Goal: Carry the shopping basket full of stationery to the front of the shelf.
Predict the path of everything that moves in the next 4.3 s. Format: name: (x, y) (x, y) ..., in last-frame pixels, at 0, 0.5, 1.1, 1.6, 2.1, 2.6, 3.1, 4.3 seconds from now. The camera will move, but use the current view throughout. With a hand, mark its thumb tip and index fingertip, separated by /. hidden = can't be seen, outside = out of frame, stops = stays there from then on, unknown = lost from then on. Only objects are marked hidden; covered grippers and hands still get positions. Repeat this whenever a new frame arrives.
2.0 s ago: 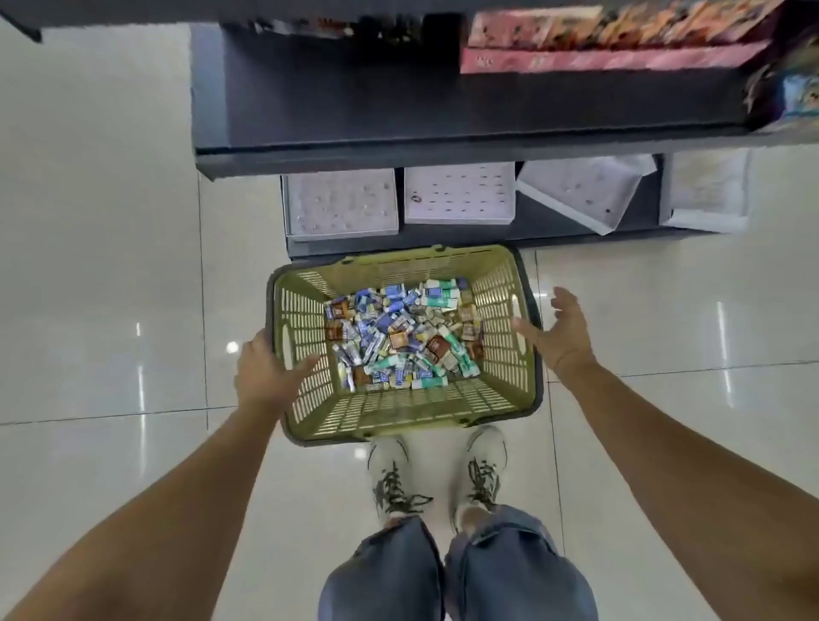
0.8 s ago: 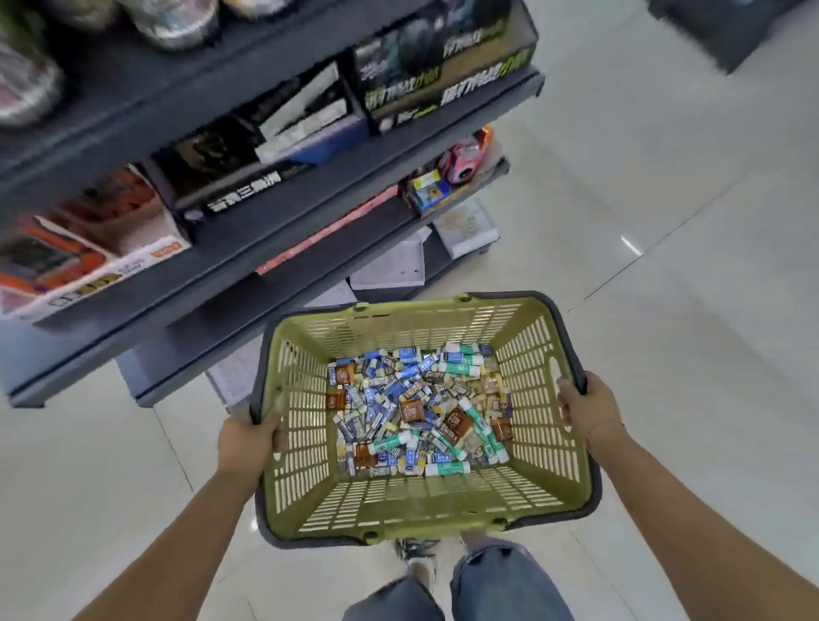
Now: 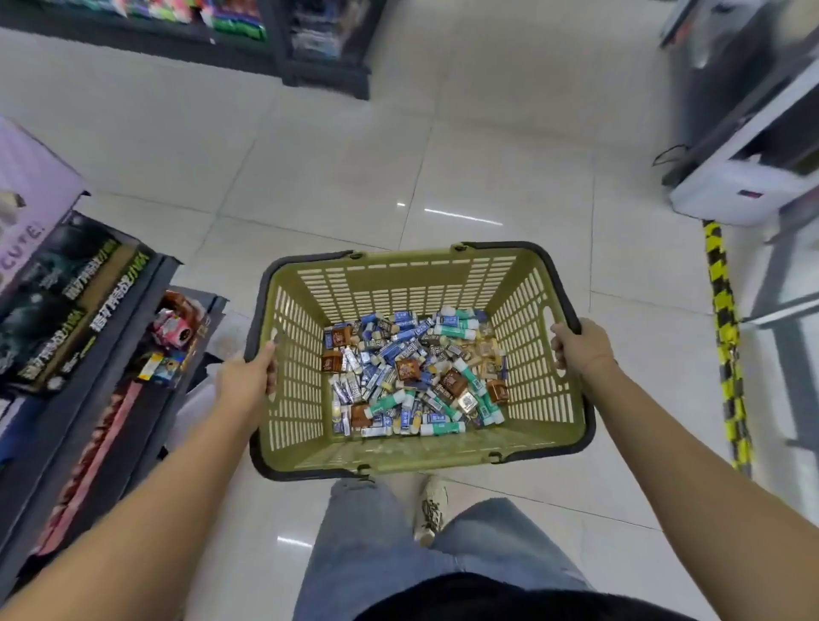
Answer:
green shopping basket: (420, 365) (462, 190) (498, 25) outside outside outside outside outside
left hand: (273, 342)/(276, 363) (348, 151)/(349, 165) outside outside outside outside outside outside
right hand: (558, 324)/(553, 332) (581, 185)/(579, 188) (593, 29)/(590, 30) outside outside outside outside outside

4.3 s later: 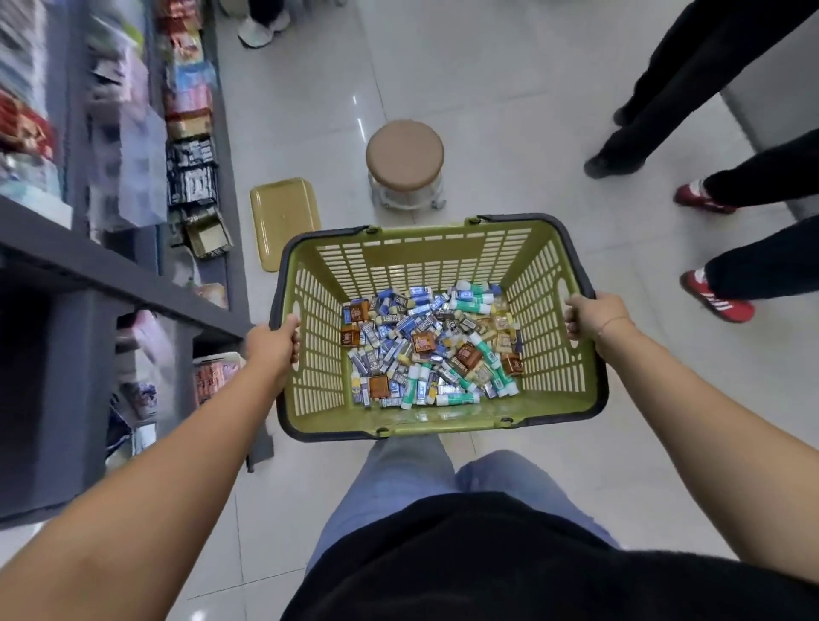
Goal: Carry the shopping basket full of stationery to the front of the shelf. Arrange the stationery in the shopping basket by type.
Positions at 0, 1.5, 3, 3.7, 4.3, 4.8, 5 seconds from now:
green shopping basket: (436, 330) (281, 78) (268, 193) stops
left hand: (293, 318)/(294, 327) (222, 149)/(230, 144) (263, 241)/(271, 239) (258, 214)/(253, 228) (268, 227)/(258, 246) stops
right hand: (570, 302)/(567, 306) outside (242, 133)/(248, 138) (254, 154)/(245, 154) (265, 201)/(244, 199) (257, 204)/(240, 203) (264, 216)/(245, 220)

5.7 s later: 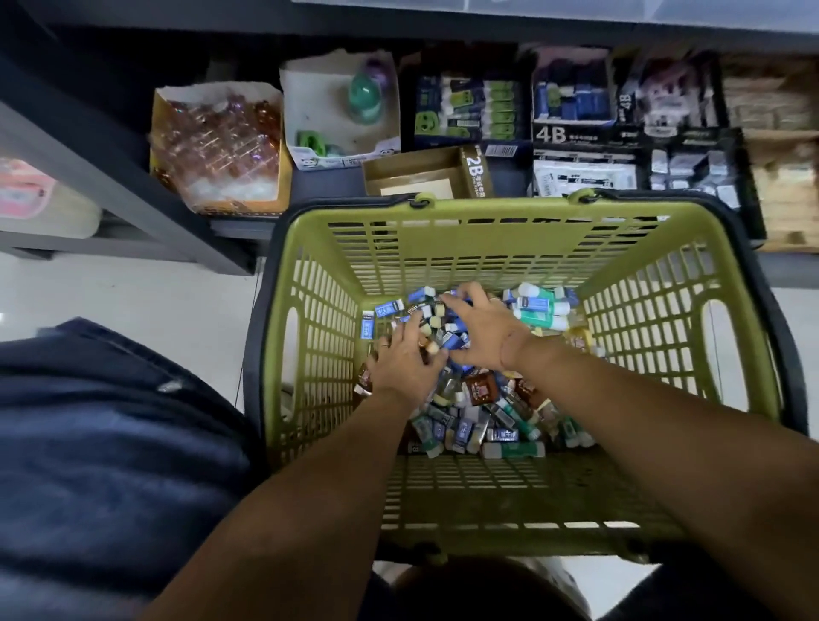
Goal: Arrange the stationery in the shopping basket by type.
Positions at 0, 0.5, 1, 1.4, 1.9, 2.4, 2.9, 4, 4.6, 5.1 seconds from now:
handful of mixed erasers: (443, 337) (488, 386) (474, 389) (474, 389) (474, 389) hidden hidden hidden hidden hidden
bunch of blue and black erasers: hidden (435, 328) (438, 323) (424, 330) (431, 357) (453, 387) (533, 426) (493, 402) (493, 402) hidden
left hand: (443, 348)/(417, 309) (509, 414)/(477, 361) (442, 320)/(419, 308) (416, 316)/(396, 306) (419, 331)/(412, 342) (451, 339)/(435, 346) (535, 373)/(553, 416) (403, 331)/(423, 361) (446, 332)/(455, 376) (465, 415)/(458, 401)
right hand: (446, 354)/(443, 292) (498, 417)/(468, 351) (462, 344)/(449, 317) (430, 341)/(420, 291) (432, 385)/(412, 335) (458, 413)/(434, 356) (567, 432)/(551, 436) (441, 338)/(435, 305) (439, 348)/(454, 353) (511, 410)/(487, 400)

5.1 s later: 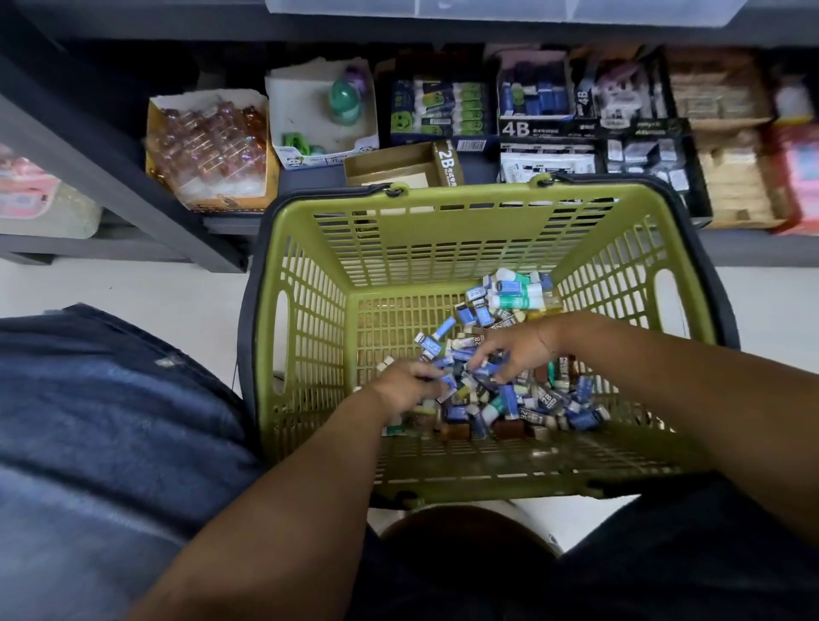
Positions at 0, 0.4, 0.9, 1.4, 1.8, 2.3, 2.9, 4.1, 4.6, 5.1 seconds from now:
blue-sleeved eraser: hidden (433, 376) (380, 329) (367, 300) (364, 291) (354, 287) stops
blue-sleeved eraser: hidden hidden hidden (414, 339) (412, 311) (374, 289) (365, 288) stops
blue-sleeved eraser: hidden hidden hidden hidden hidden hidden (414, 304) (377, 307) (382, 310) (375, 307)
left hand: (446, 389)/(441, 378) (438, 373)/(428, 365) (390, 338)/(383, 332) (378, 321)/(380, 320) (374, 327)/(372, 327) (378, 322)/(389, 319) (371, 318)/(386, 320) (442, 333)/(444, 334) (363, 316)/(366, 312) (359, 315)/(373, 316)
right hand: (489, 383)/(468, 376) (483, 378)/(490, 377) (427, 347)/(427, 331) (417, 356)/(432, 340) (417, 328)/(436, 336) (383, 311)/(390, 308) (410, 309)/(419, 315) (466, 313)/(464, 301) (383, 303)/(392, 299) (376, 296)/(388, 295)

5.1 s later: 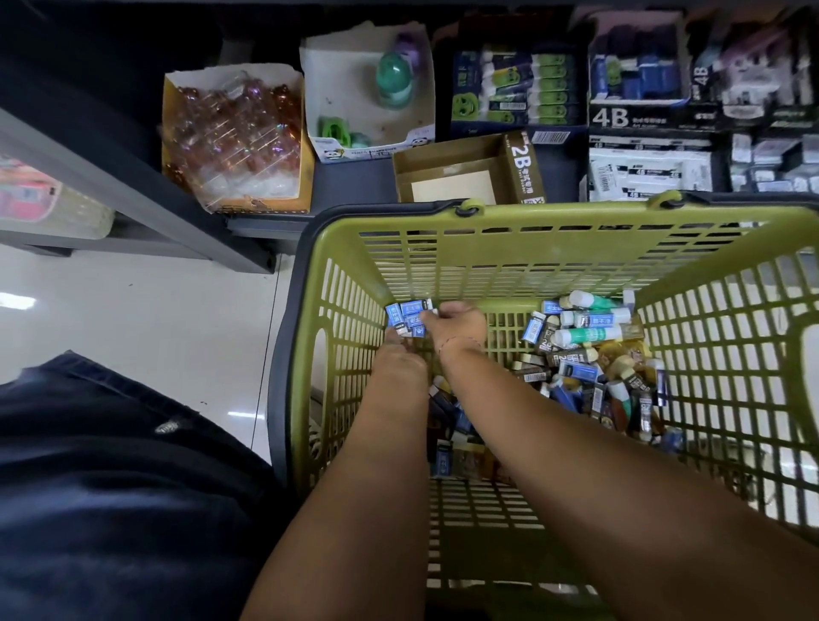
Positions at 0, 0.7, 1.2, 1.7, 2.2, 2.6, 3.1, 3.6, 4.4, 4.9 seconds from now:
blue-sleeved eraser: (417, 323) (410, 310) (445, 318) (416, 315) stops
yellow and purple glue stick: hidden hidden hidden (448, 386) (451, 389) (478, 348) (487, 323) stops
yellow and purple glue stick: hidden hidden hidden hidden hidden (434, 405) (458, 331) (474, 322) stops
yellow and purple glue stick: hidden hidden hidden hidden hidden hidden hidden hidden (492, 375) (512, 328)
left hand: (401, 336)/(418, 339) (412, 327)/(421, 336) (409, 323)/(429, 326) (405, 326)/(425, 335) (442, 389)/(437, 377) (441, 417)/(441, 398) (464, 333)/(454, 329) (470, 325)/(467, 326) (434, 434)/(439, 419) (464, 322)/(455, 312)
right hand: (420, 312)/(432, 309) (415, 302)/(425, 307) (454, 310)/(456, 309) (424, 318)/(419, 311) (459, 405)/(467, 380) (479, 359)/(491, 365) (488, 328)/(497, 323) (485, 328)/(493, 313) (481, 388)/(479, 374) (507, 326)/(511, 329)

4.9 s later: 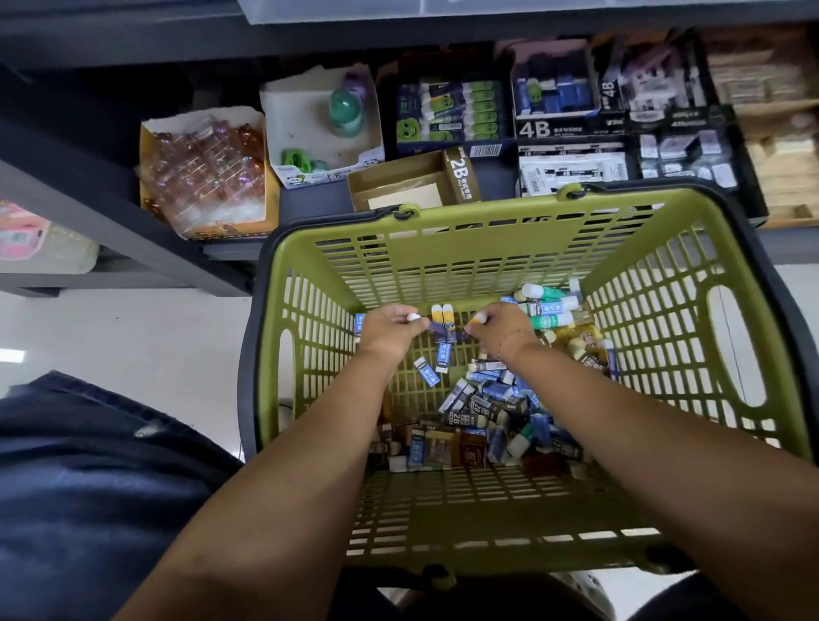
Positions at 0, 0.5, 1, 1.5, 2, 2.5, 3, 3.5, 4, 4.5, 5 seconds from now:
green shopping basket: (509, 376) (509, 376) (509, 376) (509, 376) (509, 376) (509, 376) (509, 376) (509, 376) (509, 376) (508, 393) (464, 398)
yellow and purple glue stick: (426, 324) (426, 324) (423, 329) (423, 329) (423, 329) (423, 330) (410, 329) (421, 320) (433, 319) stops
yellow and purple glue stick: (473, 324) (459, 315) stops
dark-sleeved 2B eraser: hidden hidden hidden hidden (479, 379) (466, 326) (464, 329) (472, 339) (470, 346) (392, 371) (363, 366)
left hand: (427, 321)/(419, 313) (424, 324)/(417, 316) (432, 366)/(424, 360) (466, 399)/(457, 391) (466, 401)/(459, 391) (427, 344)/(430, 333) (410, 337)/(410, 331) (417, 328)/(413, 322) (434, 334)/(423, 324) (319, 233)/(301, 213) (272, 253)/(281, 280)
right hand: (469, 322)/(475, 325) (465, 318)/(468, 324) (470, 365)/(469, 344) (471, 384)/(463, 359) (481, 386)/(473, 368) (465, 311)/(462, 308) (462, 320)/(465, 315) (472, 325)/(474, 321) (465, 331)/(471, 323) (394, 364)/(398, 357) (373, 369)/(370, 365)

